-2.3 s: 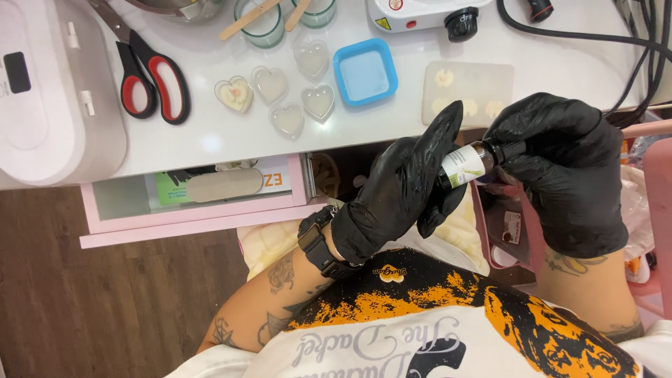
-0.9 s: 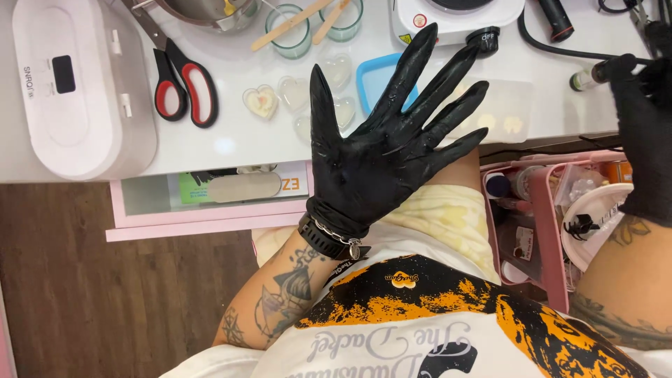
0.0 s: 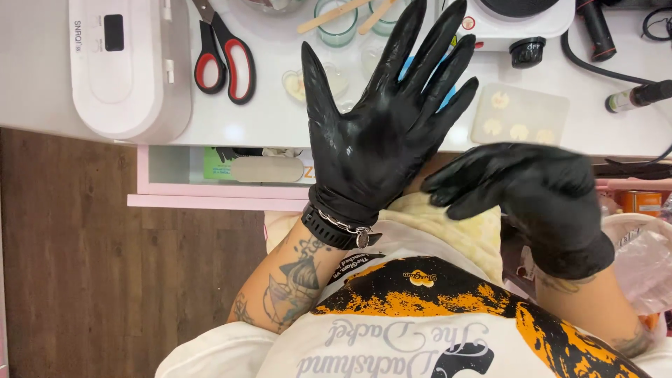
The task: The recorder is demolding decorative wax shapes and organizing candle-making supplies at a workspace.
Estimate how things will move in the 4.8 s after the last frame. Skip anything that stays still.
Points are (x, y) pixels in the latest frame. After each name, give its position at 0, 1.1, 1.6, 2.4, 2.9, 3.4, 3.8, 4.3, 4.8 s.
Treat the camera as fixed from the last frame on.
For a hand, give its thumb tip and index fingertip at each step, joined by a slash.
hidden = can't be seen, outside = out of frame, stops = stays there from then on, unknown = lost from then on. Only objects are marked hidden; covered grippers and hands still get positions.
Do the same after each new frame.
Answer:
left hand: (302, 56)/(418, 23) (482, 135)/(483, 113) (471, 157)/(453, 103) (543, 224)/(524, 186) (453, 169)/(462, 144) (458, 195)/(505, 142) (475, 199)/(493, 135) (285, 141)/(322, 139) (254, 187)/(273, 193)
right hand: (504, 204)/(468, 205) (598, 117)/(473, 47) (586, 94)/(485, 34) (457, 189)/(443, 168) (435, 180)/(434, 164) (588, 155)/(596, 105) (402, 205)/(382, 148) (549, 189)/(547, 179) (639, 151)/(622, 138)

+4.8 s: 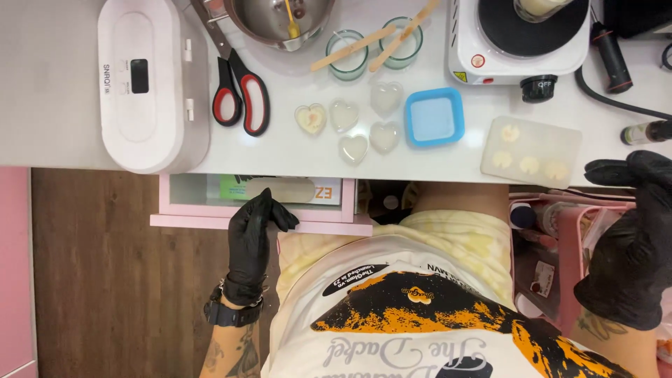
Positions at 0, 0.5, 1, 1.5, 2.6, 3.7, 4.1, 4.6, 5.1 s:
translucent silicone flower mold: (531, 152) (531, 152) (531, 152) (531, 152) (521, 147) (551, 135) (548, 149) (555, 177) (520, 159)
cream wax flower: (509, 133) (509, 133) (509, 133) (509, 133) (498, 123) (540, 119) (559, 131) (585, 142) (658, 118)
cream wax flower with orange tint: (502, 160) (502, 160) (502, 160) (502, 160) (483, 148) (527, 164) (540, 182) (540, 205) (481, 183)
cream wax flower with orange tint: (529, 165) (529, 165) (529, 165) (529, 165) (509, 159) (566, 164) (571, 180) (576, 199) (523, 183)
cream wax flower: (556, 170) (556, 170) (556, 170) (556, 170) (536, 170) hidden hidden hidden (558, 183)
left hand: (265, 202)/(283, 207) (271, 211)/(283, 211) (272, 196)/(284, 205) (358, 206)/(366, 198) (455, 180)/(482, 155) (502, 168)/(499, 154) (520, 187)/(512, 166) (523, 207)/(518, 178) (470, 177)/(472, 160)
right hand: (652, 175)/(635, 160) outside (631, 145)/(636, 126) (576, 167)/(581, 147) (570, 154)/(562, 139) (576, 156)/(602, 111) (536, 166)/(556, 116) (569, 163)/(565, 143) (664, 130)/(644, 141)

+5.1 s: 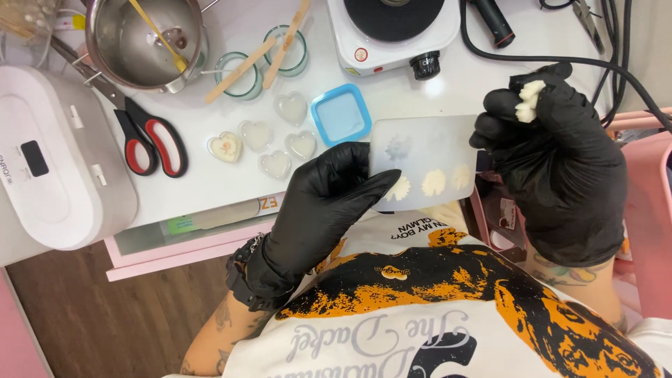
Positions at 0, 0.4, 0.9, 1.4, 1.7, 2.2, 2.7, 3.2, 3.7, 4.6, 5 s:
translucent silicone flower mold: (423, 161) (408, 151) (411, 140) (382, 133) (278, 111) (238, 111) (334, 120) (389, 121) (376, 126) (387, 138) (390, 136)
cream wax flower: (529, 101) (532, 94) (526, 102) (500, 98) (454, 120) (398, 121) hidden hidden hidden hidden hidden
cream wax flower with orange tint: (398, 188) (382, 177) (374, 168) (346, 154) (245, 144) (213, 152) (304, 152) (383, 155) (384, 154) (401, 158) (410, 149)
cream wax flower with orange tint: (433, 183) (419, 171) (415, 165) (383, 154) (288, 136) (253, 136) (341, 140) hidden hidden hidden hidden
cream wax flower: (462, 176) (450, 166) (454, 159) (417, 153) (328, 126) (291, 120) (373, 129) hidden hidden hidden hidden
left hand: (388, 184)/(389, 163) (369, 172)/(371, 153) (352, 164)/(360, 137) (327, 144)/(336, 119) (221, 136)/(230, 101) (174, 157)/(182, 119) (273, 150)/(285, 115) (374, 182)/(368, 132) (377, 179)/(353, 124) (385, 190)/(374, 134) (388, 189)/(377, 130)
right hand: (555, 93)/(540, 108) (563, 93)/(532, 88) (560, 96)/(537, 82) (548, 94)/(516, 69) (466, 122)/(462, 98) (405, 119)/(406, 107) (433, 126)/(439, 106) (397, 170)/(390, 129) (397, 181)/(389, 127) (405, 172)/(399, 134) (416, 158)/(416, 135)

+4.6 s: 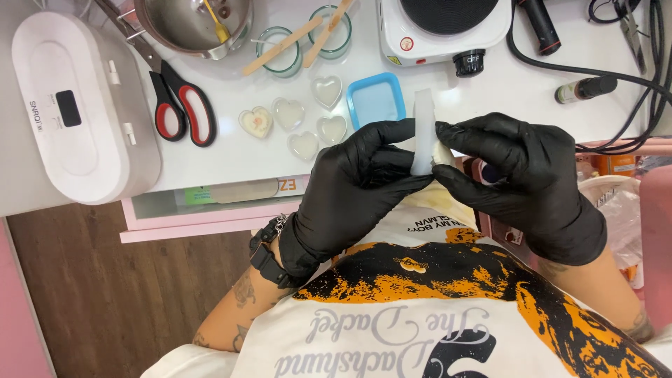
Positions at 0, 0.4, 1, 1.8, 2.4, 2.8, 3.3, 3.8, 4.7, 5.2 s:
translucent silicone flower mold: (426, 132) (430, 132) (348, 101) (438, 125) (397, 125) (398, 135) (331, 108) (353, 121) (387, 126) (367, 123)
cream wax flower with orange tint: (441, 153) (452, 146) (456, 123) hidden hidden hidden (439, 122) stops
cream wax flower with orange tint: hidden hidden (360, 115) (442, 150) (416, 144) (435, 147) (488, 119) (457, 124) stops
cream wax flower: hidden hidden (386, 112) (477, 143) (431, 127) (404, 119) (373, 108) (396, 125) (439, 138) (514, 110)
left hand: (422, 184)/(418, 126) (424, 183)/(420, 123) (321, 153)/(304, 104) (386, 173)/(382, 118) (390, 144)/(396, 115) (404, 160)/(411, 138) (313, 135)/(311, 106) (331, 142)/(336, 119) (404, 154)/(384, 113) (376, 141)/(363, 115)
right hand: (440, 169)/(443, 129) (454, 155)/(459, 132) (469, 119)/(471, 112) (487, 129)/(489, 81) (419, 163)/(427, 127) (436, 165)/(441, 136) (504, 119)/(505, 109) (494, 117)/(501, 104) (430, 166)/(445, 124) (514, 122)/(514, 106)

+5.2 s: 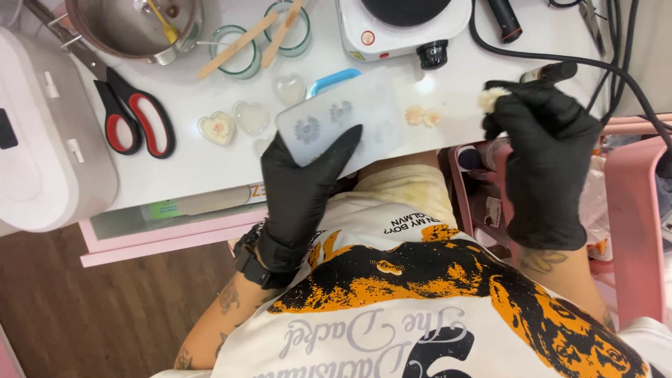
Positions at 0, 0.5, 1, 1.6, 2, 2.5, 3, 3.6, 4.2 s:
translucent silicone flower mold: (341, 121) (310, 147) (532, 159) (548, 102) (546, 92) stops
cream wax flower: (399, 113) (399, 113) (399, 113) (399, 113) (399, 113) (392, 123) (377, 132) stops
cream wax flower: (489, 100) (458, 118) (469, 110) (469, 110) (469, 110) hidden hidden hidden hidden
left hand: (353, 138)/(339, 112) (309, 156)/(303, 131) (432, 168)/(453, 151) (345, 151)/(375, 149) (346, 157)/(369, 145) (318, 171)/(333, 154) (341, 181)/(352, 151) (356, 173)/(374, 135) (338, 170)/(345, 136)
right hand: (490, 112)/(489, 96) (473, 118)/(474, 103) (542, 158)/(535, 129) (559, 96)/(593, 78) (552, 104)/(583, 90) (389, 135)/(397, 106) (448, 119)/(456, 99) (440, 132)/(446, 110) (429, 136)/(435, 108)

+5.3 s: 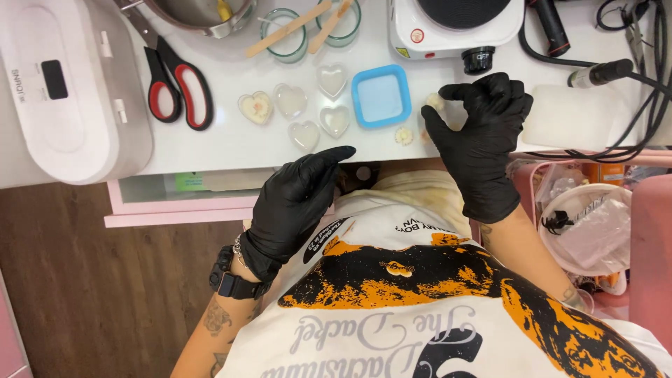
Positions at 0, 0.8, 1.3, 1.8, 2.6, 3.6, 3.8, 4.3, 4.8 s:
left hand: (331, 182)/(347, 148) (263, 144)/(234, 120) (269, 126)/(228, 77) (263, 129)/(216, 69) (241, 124)/(217, 86) (237, 114)/(218, 75) (230, 112)/(213, 78) (223, 122)/(217, 104) (213, 138)/(219, 130)
right hand: (429, 114)/(447, 99) (523, 123)/(512, 112) (514, 121)/(506, 111) (513, 113)/(514, 96) (516, 106)/(508, 88) (499, 91)/(492, 77) (506, 86)/(496, 72) (529, 90)/(513, 85) (484, 129)/(483, 115)

